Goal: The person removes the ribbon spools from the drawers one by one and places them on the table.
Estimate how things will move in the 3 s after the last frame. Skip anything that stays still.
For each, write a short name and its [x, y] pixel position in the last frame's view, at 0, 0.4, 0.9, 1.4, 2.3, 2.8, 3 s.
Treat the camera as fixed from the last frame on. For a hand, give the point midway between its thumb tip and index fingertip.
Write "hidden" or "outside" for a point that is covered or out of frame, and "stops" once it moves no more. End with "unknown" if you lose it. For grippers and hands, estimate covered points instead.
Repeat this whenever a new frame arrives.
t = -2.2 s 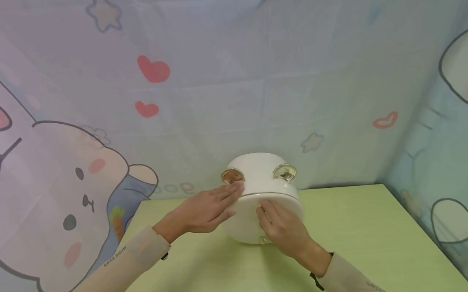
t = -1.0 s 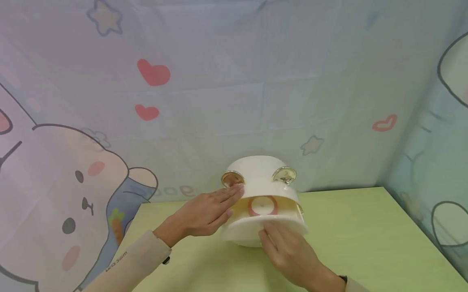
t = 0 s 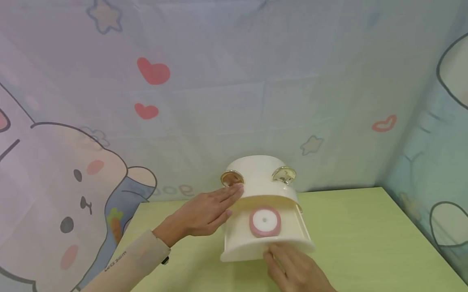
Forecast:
right hand: [266, 250] [266, 257] [265, 262] [262, 264] [274, 249] [278, 218] [273, 214]

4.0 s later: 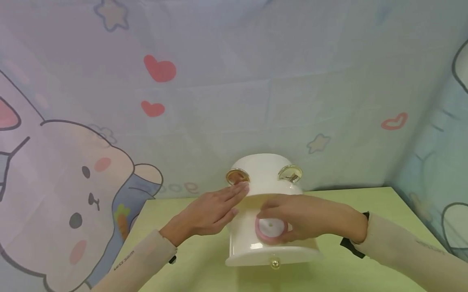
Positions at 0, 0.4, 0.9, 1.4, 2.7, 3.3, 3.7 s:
pink ribbon spool: [271, 226] [270, 226] [271, 227] [271, 227] [274, 227] [281, 223] [293, 216]
right hand: [265, 225] [260, 224] [260, 226] [260, 227] [263, 226] [271, 223] [280, 217]

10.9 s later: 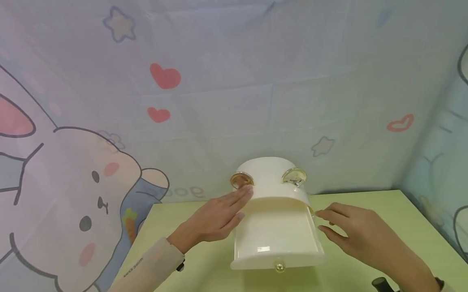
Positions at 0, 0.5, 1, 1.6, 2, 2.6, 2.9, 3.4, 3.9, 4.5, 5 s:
white top drawer with gold knob: [276, 234] [276, 234] [276, 234] [276, 234] [277, 234] [277, 234] [277, 234] [276, 233] [277, 229] [276, 224] [275, 218]
right hand: [311, 219] [305, 241] [290, 267] [275, 273] [273, 270] [272, 269] [270, 268] [274, 260] [274, 247] [270, 232] [268, 223]

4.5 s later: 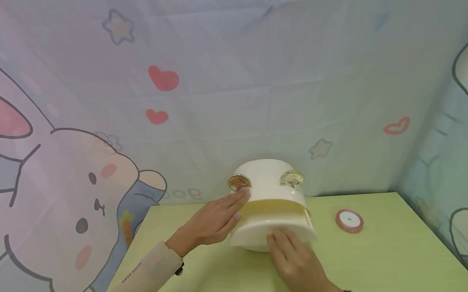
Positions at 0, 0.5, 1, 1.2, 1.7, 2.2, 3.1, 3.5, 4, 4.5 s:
white top drawer with gold knob: [273, 225] [273, 220] [271, 215] stops
right hand: [267, 234] [266, 225] [266, 215] [265, 213] [264, 211] [264, 212] [264, 223] [267, 232] [266, 232] [264, 229]

